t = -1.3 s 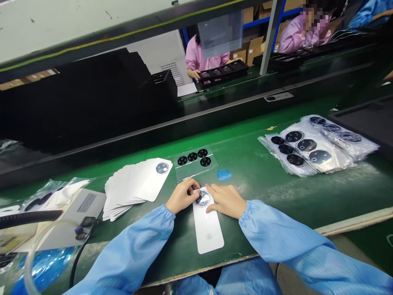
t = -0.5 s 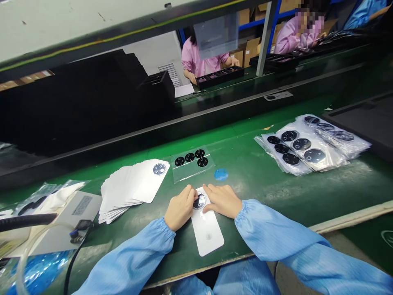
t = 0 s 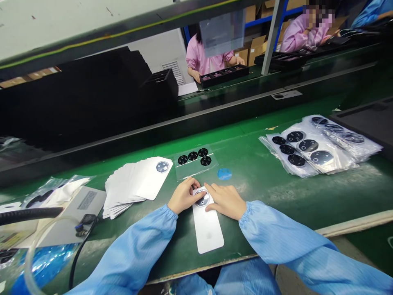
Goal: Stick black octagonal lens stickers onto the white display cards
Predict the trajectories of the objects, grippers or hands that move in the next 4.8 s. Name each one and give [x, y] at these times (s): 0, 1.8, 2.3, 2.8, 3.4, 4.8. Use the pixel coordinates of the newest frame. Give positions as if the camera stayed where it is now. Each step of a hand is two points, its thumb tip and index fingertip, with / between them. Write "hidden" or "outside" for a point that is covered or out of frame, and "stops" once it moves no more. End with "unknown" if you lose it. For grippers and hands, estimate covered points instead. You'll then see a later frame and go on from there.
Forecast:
white display card: [208, 223] [207, 205] [208, 205] [210, 217] [207, 221] [208, 218]
left hand: [204, 192]/[199, 190] [203, 188]/[202, 185] [203, 187]/[203, 184] [201, 190]/[202, 187] [199, 193]/[199, 196] [205, 171]/[207, 165]

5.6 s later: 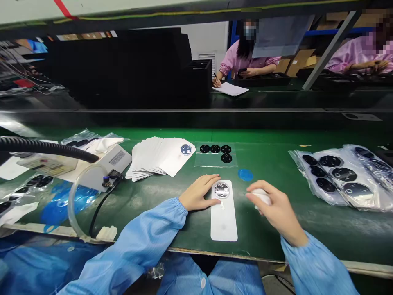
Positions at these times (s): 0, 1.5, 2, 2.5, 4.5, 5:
white display card: [223, 211] [24, 284] outside [174, 220] hidden [193, 167]
small white wiping cloth: [262, 197] hidden hidden [244, 182] [10, 126] [201, 143]
left hand: [220, 204]/[223, 179] outside outside [167, 199]/[167, 184] unknown

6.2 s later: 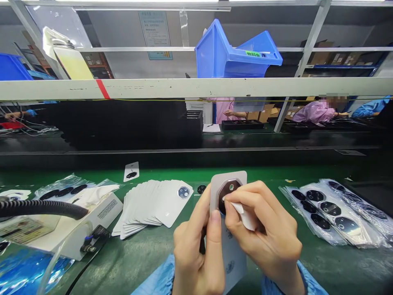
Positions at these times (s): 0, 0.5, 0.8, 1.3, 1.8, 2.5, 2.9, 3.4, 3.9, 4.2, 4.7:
white display card: [228, 234] [226, 239] [222, 240] [222, 241] [223, 242] [225, 244] [226, 245] [227, 258] [228, 264] stops
small white wiping cloth: [245, 216] [265, 221] [250, 228] [247, 225] [251, 227] [264, 233] [262, 232] [242, 190] [236, 192] stops
left hand: [213, 216]/[209, 189] [211, 208]/[205, 182] [210, 205]/[203, 181] [207, 210]/[199, 188] [209, 209]/[201, 186] [210, 207]/[205, 185] [211, 207]/[202, 184] unknown
right hand: [231, 205]/[227, 205] [245, 207]/[246, 212] [236, 216]/[230, 216] [234, 213]/[226, 214] [238, 213]/[232, 216] [248, 213]/[248, 219] [251, 213]/[251, 218] [240, 182]/[238, 182] [228, 194]/[227, 189] [229, 198]/[228, 191] [231, 198]/[229, 191]

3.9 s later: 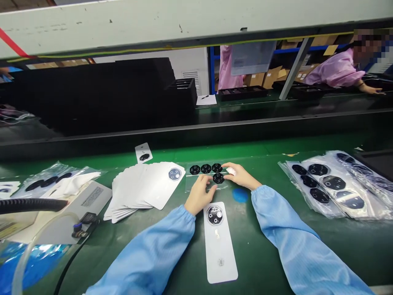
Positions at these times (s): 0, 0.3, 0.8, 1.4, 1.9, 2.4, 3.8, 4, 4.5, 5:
black octagonal lens sticker: [218, 178] [218, 177] [211, 176] [202, 175] [190, 187] [206, 207] [214, 211] stops
small white wiping cloth: [231, 171] [231, 173] [232, 174] [231, 174] [238, 192] [228, 209] [244, 200] stops
left hand: [215, 187]/[214, 182] [222, 179]/[215, 175] [222, 176]/[218, 170] [201, 171]/[206, 170] [185, 180]/[192, 178] [209, 215]/[210, 198] [215, 222]/[217, 203] [215, 221]/[217, 203] [215, 221]/[218, 204] [215, 220]/[217, 201]
right hand: [222, 173]/[222, 168] [224, 177]/[223, 169] [225, 177]/[224, 170] [225, 177]/[224, 170] [229, 191]/[225, 184] [222, 229]/[219, 204] stops

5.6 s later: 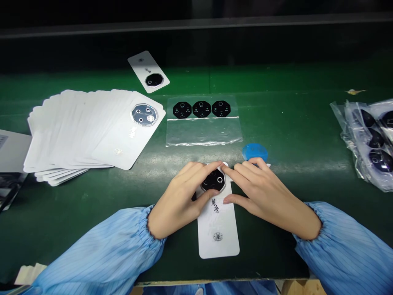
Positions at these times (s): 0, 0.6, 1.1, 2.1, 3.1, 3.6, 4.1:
white display card: [217, 211] [218, 212] [218, 211] [222, 209] [213, 214] [211, 203] [214, 196]
black octagonal lens sticker: [213, 180] [216, 182] [217, 182] [220, 172] [220, 184] [219, 169] [213, 165]
small white wiping cloth: [266, 166] [266, 166] [266, 166] hidden [243, 193] [248, 198] [243, 196]
left hand: [216, 188]/[223, 164] [215, 189]/[226, 164] [216, 190]/[226, 164] [216, 202]/[213, 158] [202, 190]/[194, 199] [205, 198]/[200, 198] [204, 193]/[202, 183]
right hand: [224, 198]/[220, 165] [223, 198]/[220, 165] [223, 198]/[220, 165] [215, 189]/[204, 181] [209, 192]/[231, 203] [218, 180]/[229, 192] [212, 194]/[219, 204]

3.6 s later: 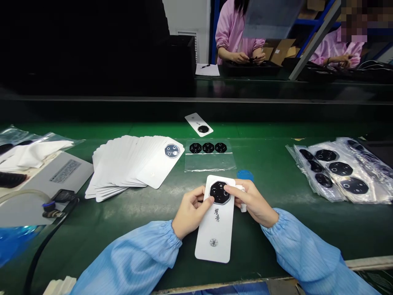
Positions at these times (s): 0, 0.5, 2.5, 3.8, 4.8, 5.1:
white display card: [216, 219] [218, 216] [307, 130] stops
black octagonal lens sticker: [220, 193] [215, 191] [304, 121] stops
small white wiping cloth: [241, 197] [238, 195] [258, 173] [233, 197] [234, 193] [232, 196]
white display card: [163, 162] [163, 162] [163, 162] [219, 211] [222, 205] [220, 211]
left hand: [218, 197]/[213, 202] [217, 195]/[214, 192] unknown
right hand: [224, 186]/[230, 197] [221, 194]/[225, 205] [247, 169]/[244, 164] [223, 205]/[220, 180] [223, 197]/[221, 175] [222, 204]/[220, 178]

